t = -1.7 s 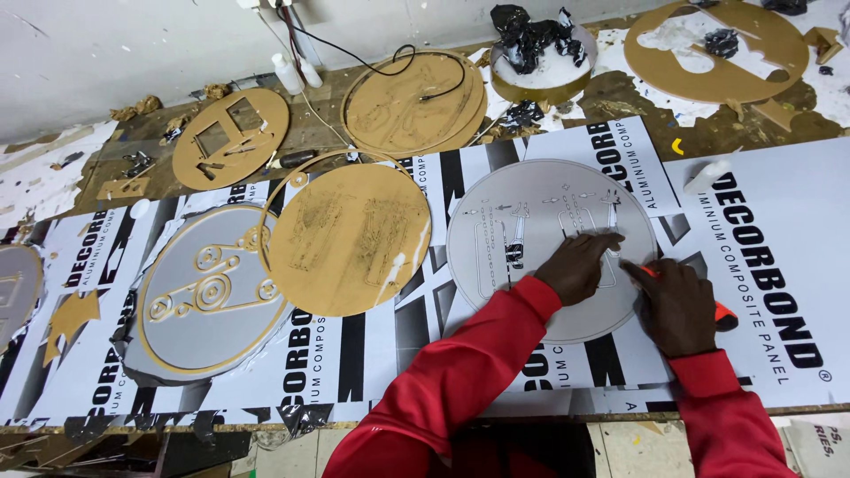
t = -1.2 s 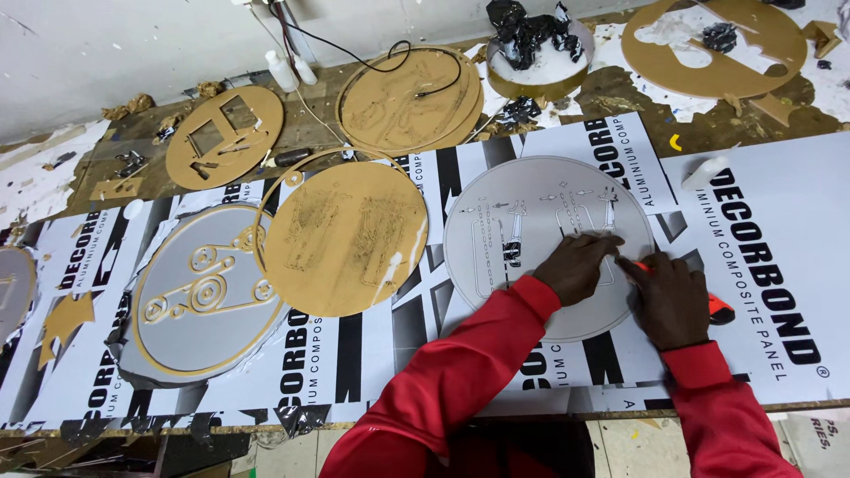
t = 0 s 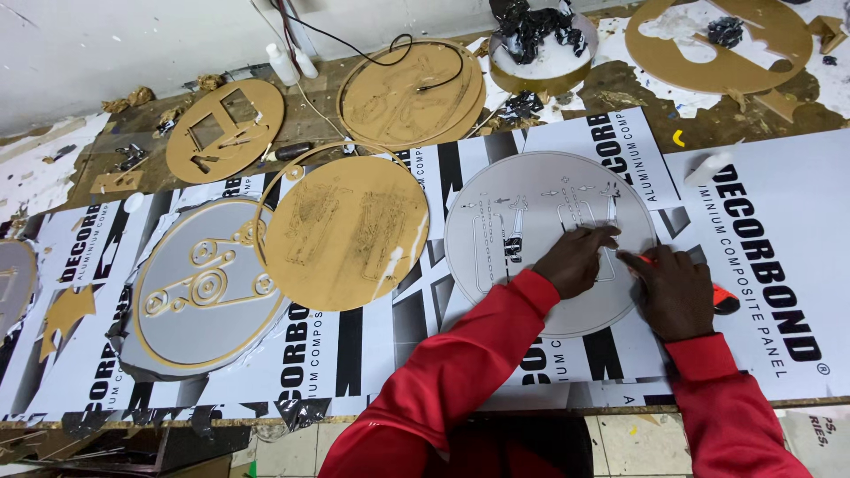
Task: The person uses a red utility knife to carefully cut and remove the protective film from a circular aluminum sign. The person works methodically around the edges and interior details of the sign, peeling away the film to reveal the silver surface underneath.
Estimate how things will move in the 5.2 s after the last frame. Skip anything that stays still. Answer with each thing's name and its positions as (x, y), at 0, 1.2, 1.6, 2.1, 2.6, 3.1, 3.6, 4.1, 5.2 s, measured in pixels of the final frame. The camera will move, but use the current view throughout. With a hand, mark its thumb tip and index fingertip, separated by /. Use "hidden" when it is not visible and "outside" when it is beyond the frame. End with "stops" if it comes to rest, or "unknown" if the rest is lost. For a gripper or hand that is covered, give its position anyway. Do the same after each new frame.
red utility knife: (685, 280) (674, 279) (673, 278) (672, 280) (672, 280) (674, 276) (673, 268) (668, 270) (666, 271)
crumpled protective film scraps: hidden (605, 241) (610, 220) (608, 234) (615, 187) (596, 229) (596, 234) (600, 238) (602, 231)
left hand: (590, 260)/(619, 232) (611, 244)/(621, 220) (600, 216)/(611, 190) (608, 237)/(620, 225) (605, 182)/(617, 166) (587, 228)/(600, 219) (591, 241)/(610, 223) (591, 244)/(613, 226) (598, 236)/(618, 215)
right hand: (639, 285)/(622, 250) (638, 282)/(625, 250) (635, 278)/(627, 247) (632, 281)/(619, 249) (633, 281)/(621, 250) (635, 279)/(619, 248) (631, 272)/(613, 244) stops

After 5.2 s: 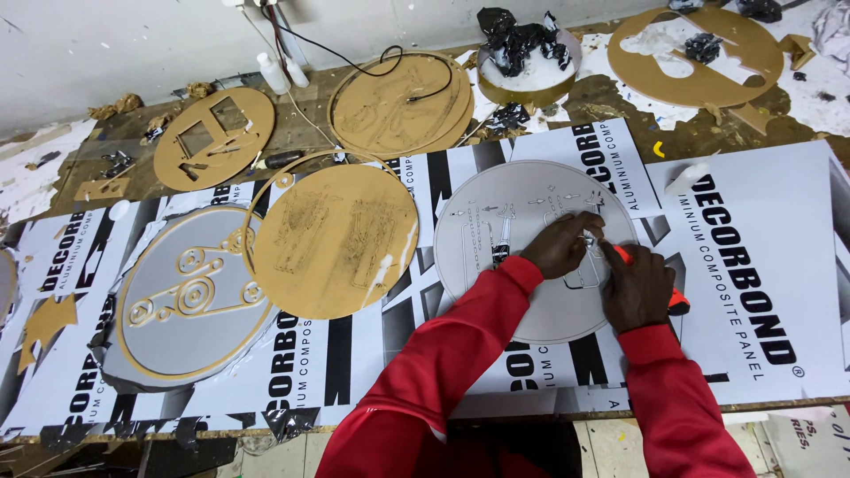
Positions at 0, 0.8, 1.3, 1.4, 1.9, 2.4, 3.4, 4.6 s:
red utility knife: (649, 276) (659, 270) (651, 277) (649, 277) (652, 276) (642, 275) (579, 287) (565, 283)
crumpled protective film scraps: (588, 238) (589, 243) (588, 245) (588, 241) (588, 236) (567, 221) hidden hidden
left hand: (584, 242)/(603, 221) (584, 247)/(599, 231) (585, 248)/(601, 233) (586, 247)/(602, 231) (588, 240)/(602, 222) (563, 220)/(571, 213) (415, 229)/(433, 209) (496, 273)/(508, 255)
right hand: (611, 276)/(604, 243) (619, 280)/(601, 252) (611, 278)/(599, 249) (611, 279)/(601, 245) (617, 275)/(607, 241) (610, 276)/(594, 244) (553, 293)/(520, 269) (536, 295)/(512, 268)

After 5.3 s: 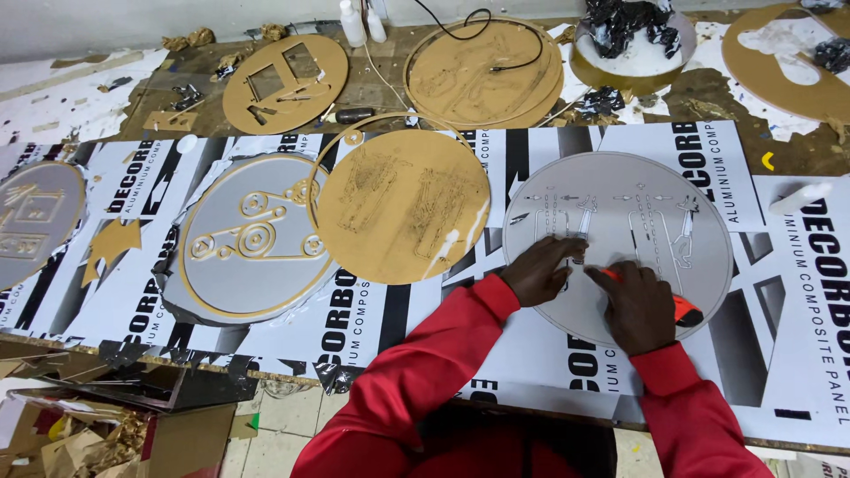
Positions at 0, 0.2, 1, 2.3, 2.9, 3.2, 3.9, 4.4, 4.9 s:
left hand: (570, 270)/(588, 245) (568, 269)/(588, 246) (569, 268)/(591, 251) (569, 244)/(577, 233) (575, 262)/(586, 244) (579, 266)/(590, 250) (582, 266)/(588, 244) (591, 256)/(593, 250) (572, 245)/(584, 233)
right hand: (611, 300)/(590, 271) (613, 302)/(591, 271) (608, 301)/(588, 266) (616, 294)/(595, 267) (618, 296)/(595, 272) (615, 299)/(594, 274) (614, 292)/(592, 265) (624, 287)/(606, 264) (620, 285)/(603, 260)

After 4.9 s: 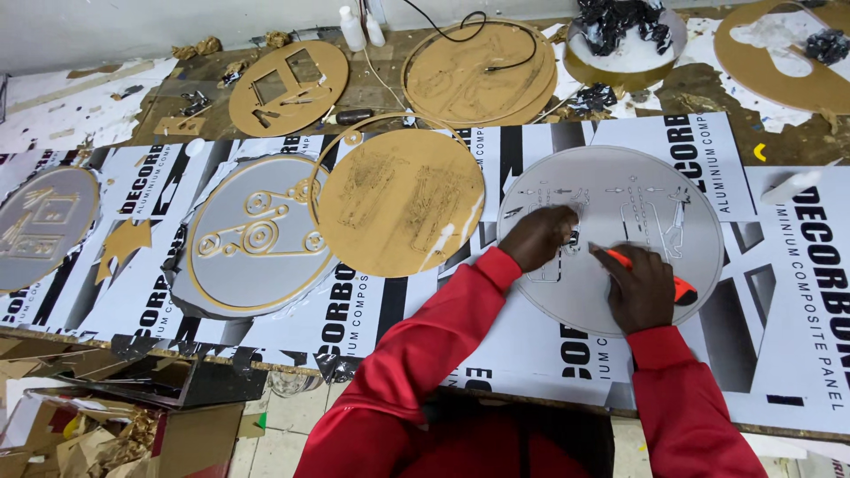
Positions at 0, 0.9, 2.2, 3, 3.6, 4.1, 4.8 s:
crumpled protective film scraps: (572, 231) (575, 200) (572, 246) (574, 239) (565, 189) (583, 217) (578, 193)
left hand: (564, 235)/(575, 222) (570, 184)/(576, 186) (567, 252)/(583, 236) (568, 244)/(582, 227) (559, 180)/(563, 180) (578, 224)/(588, 215) (573, 186)/(579, 176)
right hand: (612, 273)/(595, 249) (613, 272)/(595, 247) (608, 279)/(589, 259) (610, 293)/(587, 256) (609, 284)/(587, 254) (611, 268)/(594, 240) (608, 272)/(592, 244)

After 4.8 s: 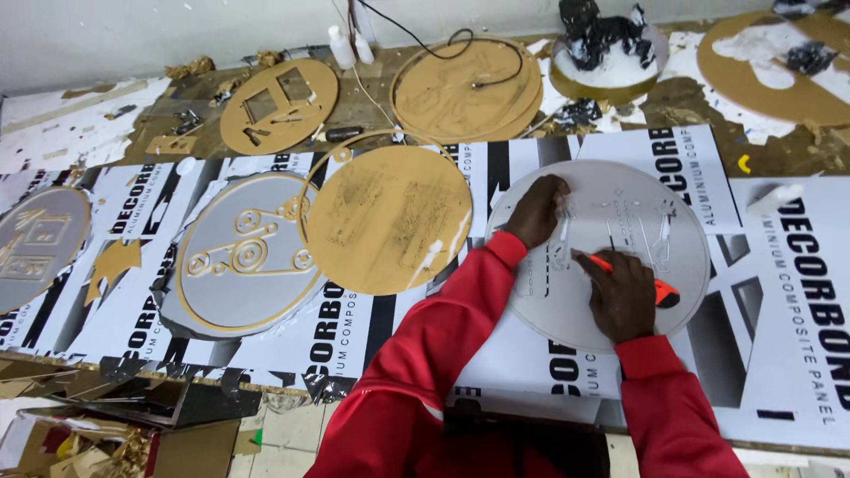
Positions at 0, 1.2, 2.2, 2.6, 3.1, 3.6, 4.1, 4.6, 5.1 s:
crumpled protective film scraps: (563, 206) (529, 207) (534, 243) (538, 262) (499, 251) (513, 201) (515, 224) (517, 244) hidden
left hand: (559, 199)/(565, 189) (514, 214)/(528, 206) (534, 241)/(543, 240) (543, 264)/(545, 262) (494, 275)/(498, 263) (513, 206)/(513, 195) (498, 228)/(516, 226) (516, 245)/(521, 242) (484, 249)/(501, 247)

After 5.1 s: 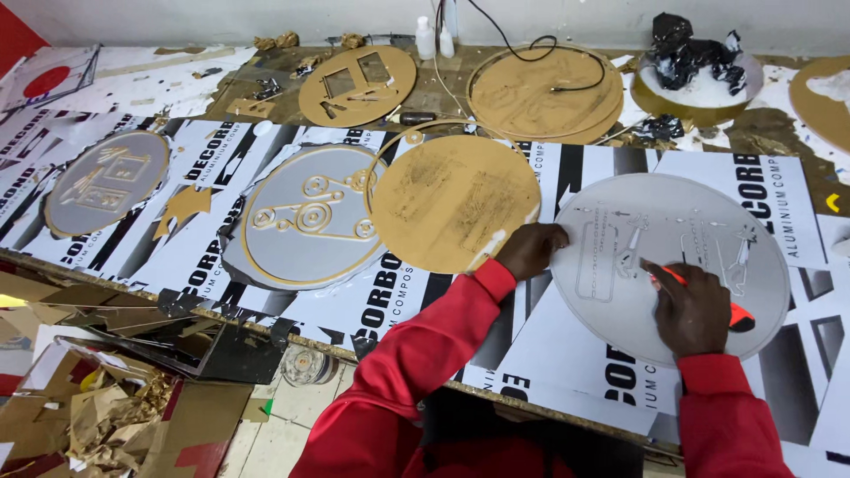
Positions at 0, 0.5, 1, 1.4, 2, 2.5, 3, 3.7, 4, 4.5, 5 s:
red utility knife: (703, 296) (702, 291) (707, 293) (706, 295) (658, 238) (652, 236) (653, 233) (645, 235) (646, 235) (650, 233) (684, 266)
crumpled protective film scraps: hidden hidden hidden hidden hidden hidden hidden (585, 206) (585, 204) (585, 201) (671, 67)
left hand: (546, 245)/(566, 246) (557, 173)/(567, 179) (573, 203)/(592, 181) (567, 194)/(593, 157) (578, 215)/(587, 207) (580, 214)/(588, 209) (577, 216)/(591, 209) (574, 217)/(590, 201) (583, 211)/(588, 199) (580, 194)/(585, 195) (643, 141)/(678, 68)
right hand: (670, 291)/(647, 265) (668, 291)/(649, 259) (669, 288)/(654, 260) (667, 292)/(661, 266) (615, 238)/(601, 219) (610, 242)/(598, 217) (613, 236)/(598, 216) (611, 233)/(600, 210) (611, 237)/(598, 209) (618, 231)/(606, 204) (650, 262)/(638, 234)

